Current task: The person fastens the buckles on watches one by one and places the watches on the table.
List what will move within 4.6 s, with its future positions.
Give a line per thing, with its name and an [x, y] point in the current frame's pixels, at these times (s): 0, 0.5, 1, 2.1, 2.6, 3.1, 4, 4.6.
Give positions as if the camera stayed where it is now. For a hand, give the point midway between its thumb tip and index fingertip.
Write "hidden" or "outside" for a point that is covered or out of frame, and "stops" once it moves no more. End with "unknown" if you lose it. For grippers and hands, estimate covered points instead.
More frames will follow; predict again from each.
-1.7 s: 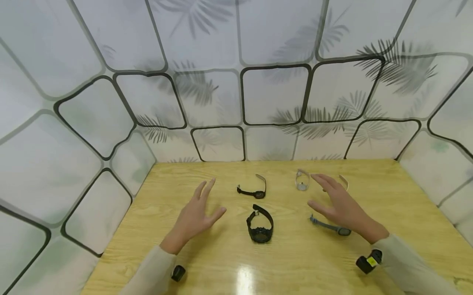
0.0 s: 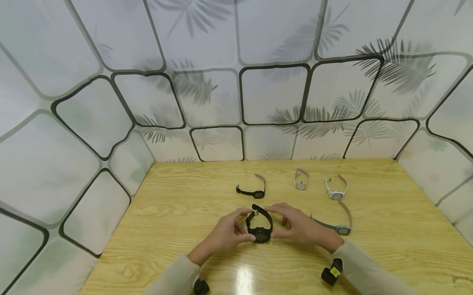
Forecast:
large black sports watch: [259, 229] [260, 228] [260, 228] [261, 221] [262, 220] [264, 217] [267, 219] [271, 224]
left hand: [254, 223] [254, 227] [255, 227] [253, 211] [254, 208] [255, 208] stops
right hand: [267, 221] [266, 225] [266, 225] [268, 216] [270, 207] [272, 202] [275, 200] [276, 202]

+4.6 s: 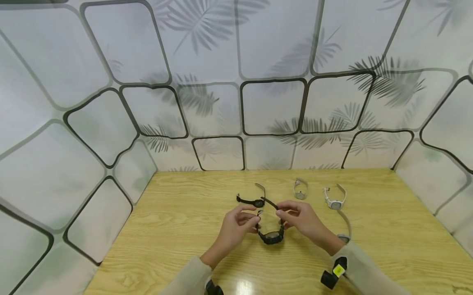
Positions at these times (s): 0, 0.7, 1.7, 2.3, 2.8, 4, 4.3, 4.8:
large black sports watch: [271, 230] [268, 228] [266, 228] [265, 228] [265, 231] [264, 231] [263, 231] [260, 228]
right hand: [276, 209] [274, 211] [271, 215] [269, 216] stops

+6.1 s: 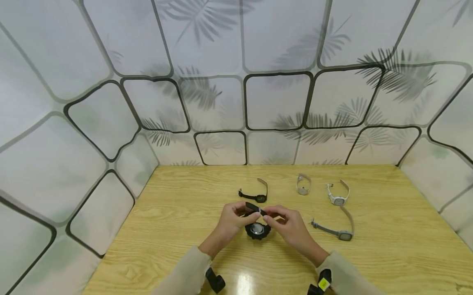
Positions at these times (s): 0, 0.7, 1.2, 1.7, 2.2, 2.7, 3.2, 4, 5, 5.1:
large black sports watch: [257, 224] [258, 224] [257, 222] [255, 208] [255, 208] [256, 209] [260, 211] [263, 212] stops
left hand: [259, 212] [260, 210] [260, 211] [263, 207] [265, 206] [266, 207] [267, 208] [271, 209] [263, 206] [262, 206]
right hand: [262, 212] [265, 214] [263, 212] [265, 200] [262, 203] [264, 201] [274, 196] [276, 196] stops

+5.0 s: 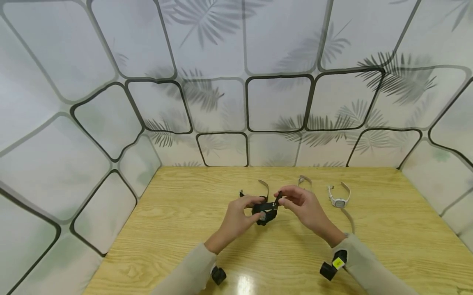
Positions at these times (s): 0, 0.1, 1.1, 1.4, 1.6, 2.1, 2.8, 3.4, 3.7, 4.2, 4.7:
large black sports watch: [265, 212] [265, 213] [264, 214] [264, 217] [265, 218] [266, 220] [266, 220] [269, 218] [267, 216] [264, 217] [260, 221]
left hand: [264, 206] [262, 206] [258, 210] [258, 212] [258, 212] [258, 212] [258, 207] [261, 207] [263, 212] [260, 213] [256, 218]
right hand: [278, 197] [278, 197] [269, 205] [267, 210] [267, 210] [271, 210] [271, 210] [272, 213] [273, 212] [269, 212] [265, 218]

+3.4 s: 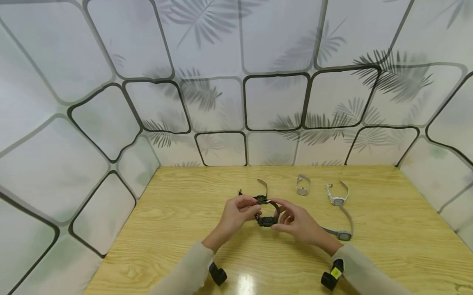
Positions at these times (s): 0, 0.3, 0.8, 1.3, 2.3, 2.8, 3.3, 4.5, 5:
large black sports watch: [268, 216] [266, 214] [263, 215] [259, 219] stops
left hand: [260, 205] [261, 211] [258, 212] [255, 217] [254, 208] [278, 200] [311, 214] [335, 227] [336, 229]
right hand: [270, 211] [271, 210] [268, 211] [264, 216] [269, 209] [304, 199] [343, 206] [349, 224] [347, 226]

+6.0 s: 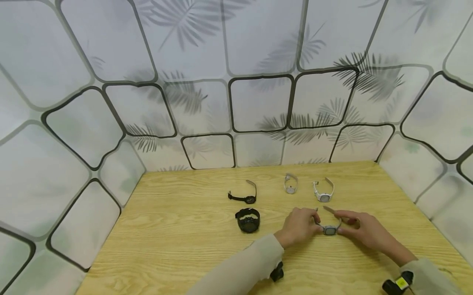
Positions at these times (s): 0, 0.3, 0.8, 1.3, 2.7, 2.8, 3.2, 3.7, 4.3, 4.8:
gray-blue digital watch: [330, 227] [328, 222] [325, 223] [324, 220] [317, 217] [316, 217] [317, 220] [316, 225] stops
left hand: [321, 226] [321, 221] [318, 218] [316, 214] [310, 206] [310, 206] [311, 210] [310, 213] [304, 208] [306, 205]
right hand: [334, 221] [334, 216] [331, 211] [333, 207] [327, 206] [327, 206] [328, 204] [327, 204] [322, 206] [320, 207]

